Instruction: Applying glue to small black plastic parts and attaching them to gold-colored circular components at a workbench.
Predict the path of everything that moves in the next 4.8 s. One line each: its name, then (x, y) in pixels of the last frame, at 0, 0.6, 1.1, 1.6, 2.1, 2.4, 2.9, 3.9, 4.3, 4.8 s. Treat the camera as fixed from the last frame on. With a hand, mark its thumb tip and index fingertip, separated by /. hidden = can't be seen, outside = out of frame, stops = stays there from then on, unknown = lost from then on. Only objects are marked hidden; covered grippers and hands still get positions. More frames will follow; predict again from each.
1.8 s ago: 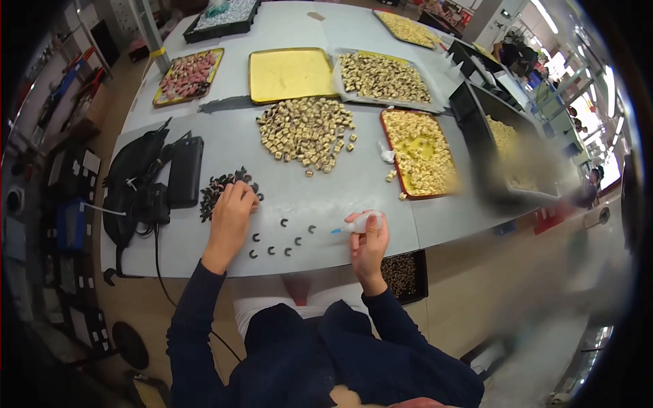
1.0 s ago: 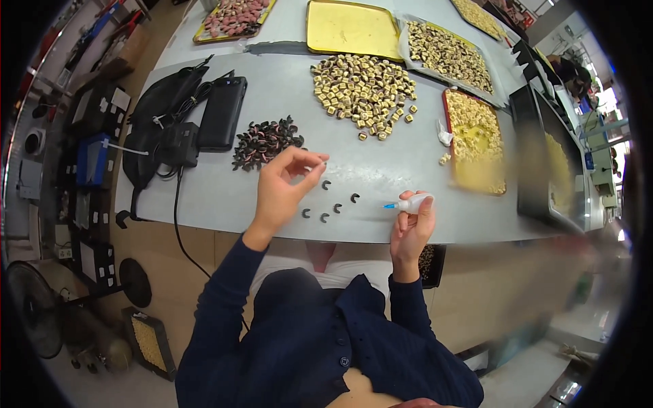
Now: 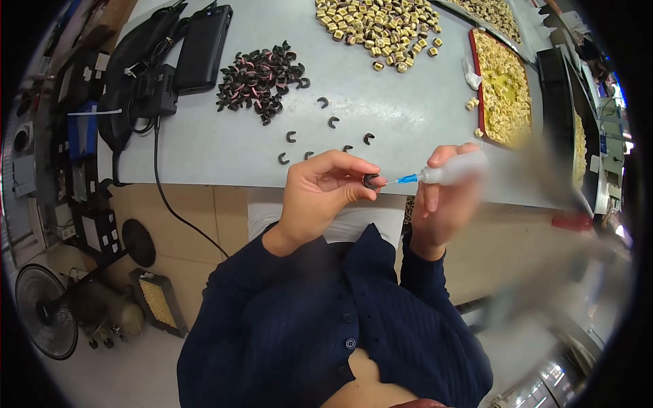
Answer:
glue bottle with blue nozzle: (453, 169) (448, 173) (453, 175) (453, 176) (479, 156) (476, 158) (475, 162) hidden hidden (482, 155)
black C-shaped plastic part: (370, 181) (376, 183) (374, 184) (377, 189) (376, 131) (364, 108) (355, 104) stops
left hand: (368, 189)/(374, 169) (378, 196)/(380, 170) (375, 196)/(378, 170) (380, 198)/(379, 174) (369, 140)/(376, 121) (361, 115)/(365, 103) (341, 93)/(348, 86) (321, 104)/(329, 103) (314, 102)/(316, 94) (321, 111)/(325, 102)
right hand: (492, 173)/(457, 150) (486, 178)/(454, 158) (488, 180)/(458, 159) (488, 180)/(457, 160) (506, 162)/(482, 143) (489, 161)/(479, 148) (498, 164)/(480, 150) unknown

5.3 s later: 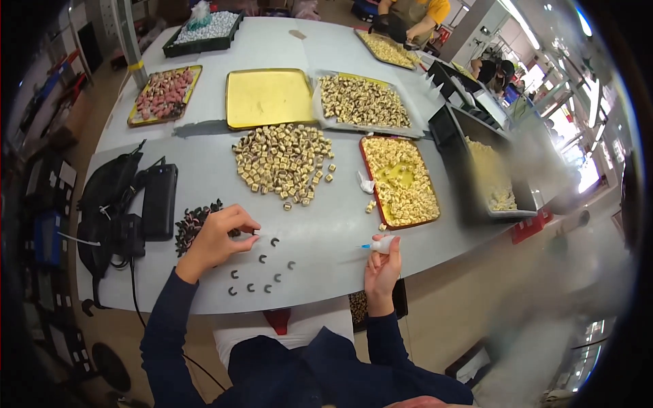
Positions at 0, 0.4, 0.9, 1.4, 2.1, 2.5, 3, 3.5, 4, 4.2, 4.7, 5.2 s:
glue bottle with blue nozzle: (384, 245) (371, 219) (334, 171) (318, 189) (308, 200) (312, 199) (311, 198) (341, 177) (361, 170) (360, 168) (354, 163) (340, 171)
black C-shaped plastic part: (255, 233) (255, 217) (253, 213) (255, 228) (258, 235) (255, 233) (257, 232) (266, 230) stops
left hand: (253, 239)/(255, 229) (255, 225)/(258, 212) (255, 225)/(254, 209) (260, 242)/(263, 222) (264, 249)/(267, 231) (261, 254)/(264, 230) (262, 252)/(264, 227) (267, 241)/(268, 225) (263, 237)/(266, 226) (244, 222)/(247, 212) (224, 195)/(221, 192) (229, 192)/(232, 186)
right hand: (403, 239)/(387, 237) (393, 210)/(374, 211) (359, 158)/(334, 155) (327, 180)/(312, 170) (322, 188)/(304, 182) (320, 193)/(308, 183) (324, 191)/(308, 187) (363, 168)/(340, 164) (376, 160)/(361, 163) (376, 157)/(360, 159) (365, 153)/(351, 157) (346, 163)/(332, 171)

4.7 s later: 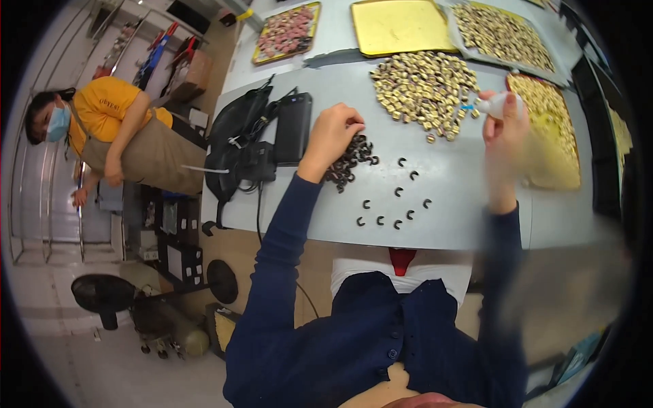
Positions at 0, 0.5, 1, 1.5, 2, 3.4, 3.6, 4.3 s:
glue bottle with blue nozzle: (500, 105) (485, 110) (461, 101) (459, 101) (455, 111) (441, 126) stops
black C-shaped plastic part: hidden hidden hidden (365, 128) (373, 150) (405, 155) stops
left hand: (361, 127)/(358, 123) (366, 124)/(368, 118) (361, 123)/(365, 115) (360, 130)/(363, 118) (378, 154)/(374, 130) (406, 164)/(398, 138) (407, 166)/(399, 138) (411, 168)/(400, 142)
right hand: (512, 95)/(497, 97) (492, 104)/(476, 111) (473, 88)/(460, 92) (470, 88)/(453, 92) (468, 98)/(448, 101) (461, 115)/(443, 116) (461, 115)/(445, 117) (463, 114)/(449, 119)

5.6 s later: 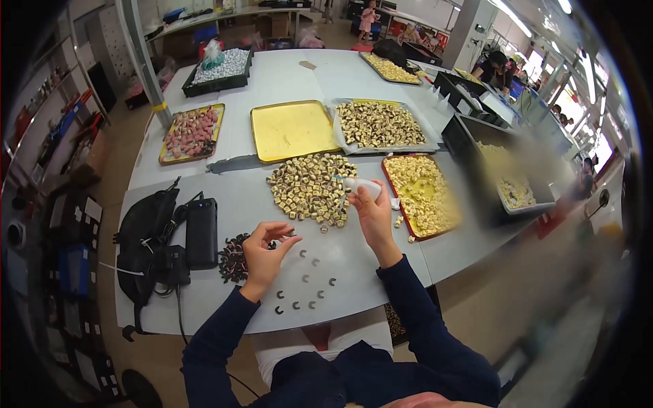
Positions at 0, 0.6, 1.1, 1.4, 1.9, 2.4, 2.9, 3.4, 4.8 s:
glue bottle with blue nozzle: (362, 188) (376, 187) (386, 181) (377, 189) stops
black C-shaped plastic part: (291, 234) (290, 233) (288, 232) (292, 233) (286, 228) (289, 232) (294, 234) (299, 239) (310, 252)
small gold component: (397, 224) (397, 224) (397, 224) (397, 224) (397, 224) (396, 224) (379, 225) (338, 237) (313, 253)
left hand: (297, 239)/(284, 225) (294, 239)/(284, 226) (292, 238)/(283, 224) (294, 240)/(285, 225) (290, 233)/(280, 219) (292, 238)/(283, 225) (296, 240)/(288, 227) (300, 245)/(293, 231) (311, 259)/(311, 240)
right hand: (364, 185)/(364, 182) (368, 189)/(382, 180) (379, 184)/(393, 177) (373, 190)/(387, 179) (414, 228)/(420, 224) (396, 227)/(399, 220) (380, 228)/(379, 218) (341, 240)/(339, 229) (318, 254)/(313, 238)

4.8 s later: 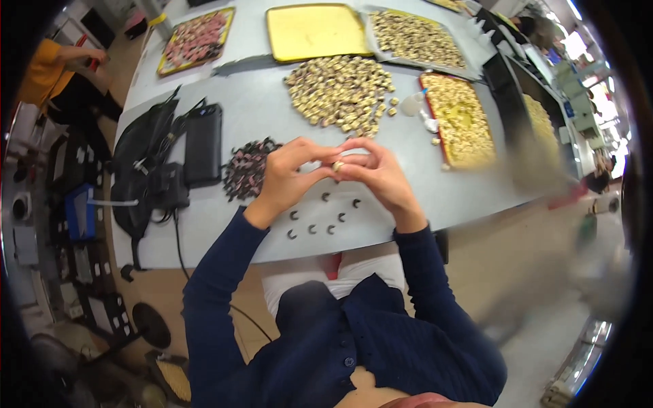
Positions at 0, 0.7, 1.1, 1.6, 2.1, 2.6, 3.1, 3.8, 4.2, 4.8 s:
black C-shaped plastic part: (323, 166) (323, 166) (323, 166) (322, 166) (322, 163) (329, 156) (334, 156) (355, 157) hidden hidden
small gold component: (338, 166) (403, 148) (383, 138) stops
small gold component: (436, 141) (436, 141) (434, 141) (433, 137) (418, 135) (361, 153) (340, 155) (358, 159) (389, 140) (371, 147)
left hand: (333, 174)/(337, 151) (324, 176)/(330, 156) (320, 176)/(328, 160) (322, 175)/(328, 156) (318, 176)/(328, 154) (325, 166)/(334, 137) (333, 166)/(340, 141) (334, 177)/(338, 153) (342, 184)/(350, 164) (330, 185)/(346, 161)
right hand: (343, 168)/(337, 149) (402, 151)/(399, 138) (430, 144)/(433, 130) (433, 143)/(435, 135) (423, 141)/(419, 130) (364, 158)/(359, 147) (348, 158)/(343, 150) (361, 159)/(351, 151) (396, 153)/(397, 134) (444, 170)/(447, 163)

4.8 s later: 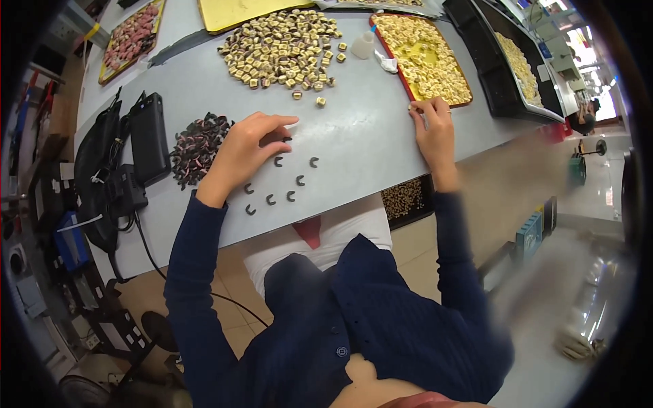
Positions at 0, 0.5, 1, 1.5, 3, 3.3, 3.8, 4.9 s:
black C-shaped plastic part: (287, 139) (289, 133) (290, 135) (306, 153) hidden hidden hidden hidden
small gold component: (413, 107) (360, 114) (304, 135) (311, 150) hidden hidden hidden hidden
left hand: (284, 148)/(296, 119) (290, 142)/(294, 103) (296, 145)/(294, 106) (308, 166)/(306, 130) (280, 130)/(285, 117) (274, 137)/(281, 127) (264, 121)/(267, 108) (273, 172)/(289, 135)
right hand: (414, 113)/(416, 105) (370, 117)/(362, 103) (313, 138)/(306, 119) (319, 156)/(302, 141) (397, 80)/(427, 50) (413, 83)/(435, 59) (411, 58)/(420, 51) (410, 54)/(414, 58)

